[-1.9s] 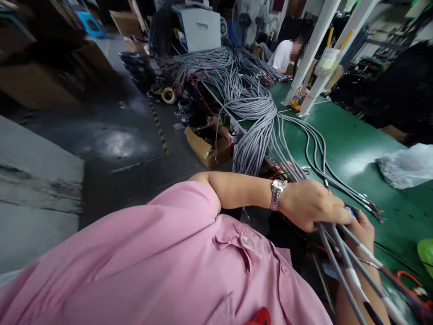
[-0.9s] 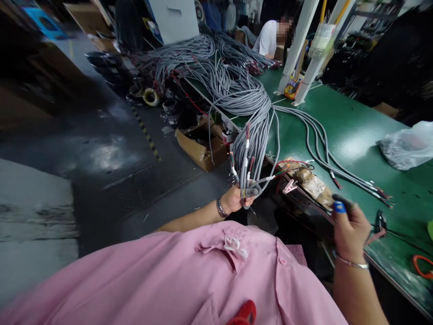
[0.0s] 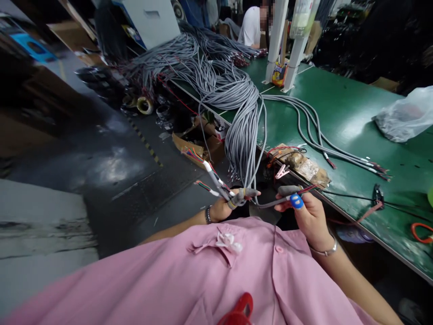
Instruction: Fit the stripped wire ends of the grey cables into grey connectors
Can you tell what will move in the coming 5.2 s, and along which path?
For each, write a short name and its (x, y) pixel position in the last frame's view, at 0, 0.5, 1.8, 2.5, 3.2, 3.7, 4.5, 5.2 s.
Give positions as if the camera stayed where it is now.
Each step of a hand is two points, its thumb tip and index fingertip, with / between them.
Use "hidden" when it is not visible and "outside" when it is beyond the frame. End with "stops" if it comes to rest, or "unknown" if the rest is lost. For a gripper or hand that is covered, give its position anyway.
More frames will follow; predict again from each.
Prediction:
bunch of grey cables with stripped ends: (237, 194) (237, 184) (253, 182) (252, 182) (251, 181) (251, 180) (261, 172) (262, 173)
left hand: (243, 196)/(255, 197) (253, 189)/(255, 185) (269, 190)/(266, 195) (269, 188)/(265, 192) (268, 187)/(265, 192) (268, 188)/(263, 193) (271, 181)/(270, 182) (274, 185)/(270, 185)
right hand: (293, 199)/(282, 192) (272, 196)/(272, 196) (273, 188)/(273, 190) (273, 191)/(273, 193) (273, 192)/(273, 194) (271, 199)/(271, 200) (291, 169)/(279, 174) (292, 167)/(281, 172)

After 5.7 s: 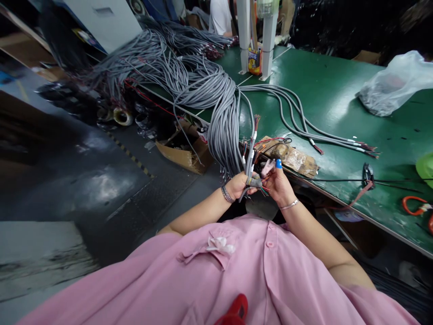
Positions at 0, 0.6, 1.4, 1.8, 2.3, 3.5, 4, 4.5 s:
bunch of grey cables with stripped ends: (248, 171) (243, 176) (241, 177) (243, 177) (244, 176) (243, 176) (239, 180) (244, 184)
left hand: (261, 183)/(258, 183) (263, 184)/(259, 191) (261, 186)/(256, 192) (262, 182)/(259, 188) (263, 182)/(260, 188) (262, 180)/(259, 185) (257, 186)/(255, 191) (261, 193)/(257, 196)
right hand: (280, 161)/(268, 169) (274, 163)/(267, 168) (276, 162)/(268, 168) (274, 163)/(267, 170) (274, 163)/(268, 168) (274, 163)/(268, 166) (276, 168)/(265, 177) (259, 187)/(260, 190)

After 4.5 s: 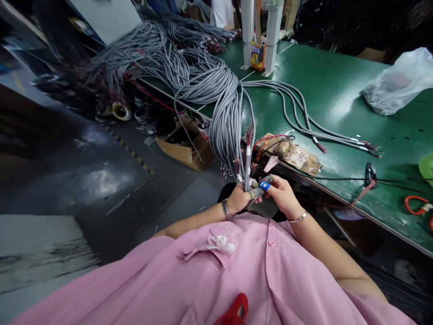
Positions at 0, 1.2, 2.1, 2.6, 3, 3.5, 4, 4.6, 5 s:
bunch of grey cables with stripped ends: (246, 181) (242, 178) (248, 169) (247, 171) (246, 172) stops
left hand: (263, 191)/(259, 193) (260, 183)/(256, 189) (263, 178)/(260, 182) stops
right hand: (262, 184)/(262, 187) (263, 183)/(265, 185) (279, 158)/(271, 166) (285, 159)/(269, 168) (279, 160)/(269, 166) (280, 157)/(269, 165) (276, 160)/(269, 165) (279, 159)/(270, 165) (283, 159)/(270, 165)

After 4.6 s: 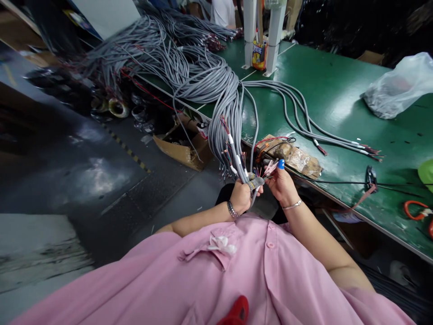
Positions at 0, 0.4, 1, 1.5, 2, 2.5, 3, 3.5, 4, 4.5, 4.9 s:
left hand: (262, 179)/(258, 183) (264, 182)/(258, 186) (262, 179)/(259, 183) (262, 178)/(259, 183) (262, 181)/(258, 186) (263, 179)/(260, 185) (260, 183)/(256, 189) (265, 191)/(261, 197) (263, 186)/(260, 191) (266, 183)/(259, 187) (267, 181)/(261, 186)
right hand: (280, 161)/(270, 167) (284, 162)/(271, 167) (279, 162)/(271, 166) (280, 159)/(269, 164) (279, 158)/(271, 164) (279, 158)/(271, 164) (284, 165)/(268, 170) (264, 184)/(264, 187) (267, 183)/(267, 186) (279, 161)/(270, 169) (277, 163)/(271, 170)

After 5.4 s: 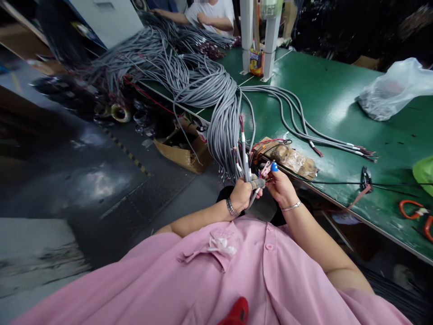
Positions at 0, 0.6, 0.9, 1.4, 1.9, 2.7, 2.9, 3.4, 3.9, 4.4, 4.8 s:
bunch of grey cables with stripped ends: (246, 174) (241, 180) (241, 180) (243, 179) (239, 181) (243, 180) (243, 179) (244, 186) (248, 184) (245, 185) (238, 181)
left hand: (264, 180)/(260, 186) (260, 185)/(255, 190) (259, 182)/(256, 187) (261, 180)/(257, 186) (256, 181)/(255, 187) (259, 180)/(258, 189) (260, 182)/(258, 189) (261, 191)/(257, 195) (263, 191)/(260, 197) (262, 192)/(259, 196) (255, 184)/(256, 189)
right hand: (272, 165)/(267, 172) (280, 161)/(268, 169) (275, 163)/(267, 170) (276, 161)/(269, 167) (276, 162)/(268, 168) (276, 160)/(270, 166) (278, 161)/(269, 166) (264, 184)/(263, 185) (268, 189)/(266, 185) (259, 185)/(261, 188) (266, 179)/(263, 183)

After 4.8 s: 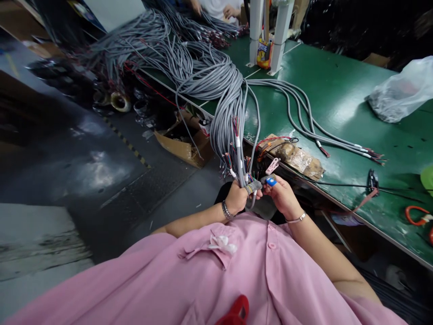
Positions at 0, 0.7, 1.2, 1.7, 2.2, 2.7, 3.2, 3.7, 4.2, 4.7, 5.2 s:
bunch of grey cables with stripped ends: (242, 179) (250, 173) (246, 176) (246, 174) (247, 175) (245, 179) (249, 187) (237, 194) (222, 180) (251, 186) (243, 179)
left hand: (260, 183)/(259, 187) (268, 179)/(264, 184) (265, 182)/(262, 186) (265, 175)/(264, 180) (266, 177)/(264, 183) (264, 185)/(263, 184) (266, 201)/(269, 190) (257, 202)/(262, 193) (238, 181)/(243, 184) (268, 196)/(264, 199) (262, 185)/(258, 189)
right hand: (271, 178)/(268, 182) (280, 160)/(272, 167) (287, 160)/(274, 167) (283, 164)/(273, 170) (283, 161)/(273, 166) (289, 171)/(279, 175) (271, 195)/(267, 188) (277, 196)/(274, 194) (271, 200)/(270, 204) (268, 188)/(268, 189) (264, 184)/(265, 186)

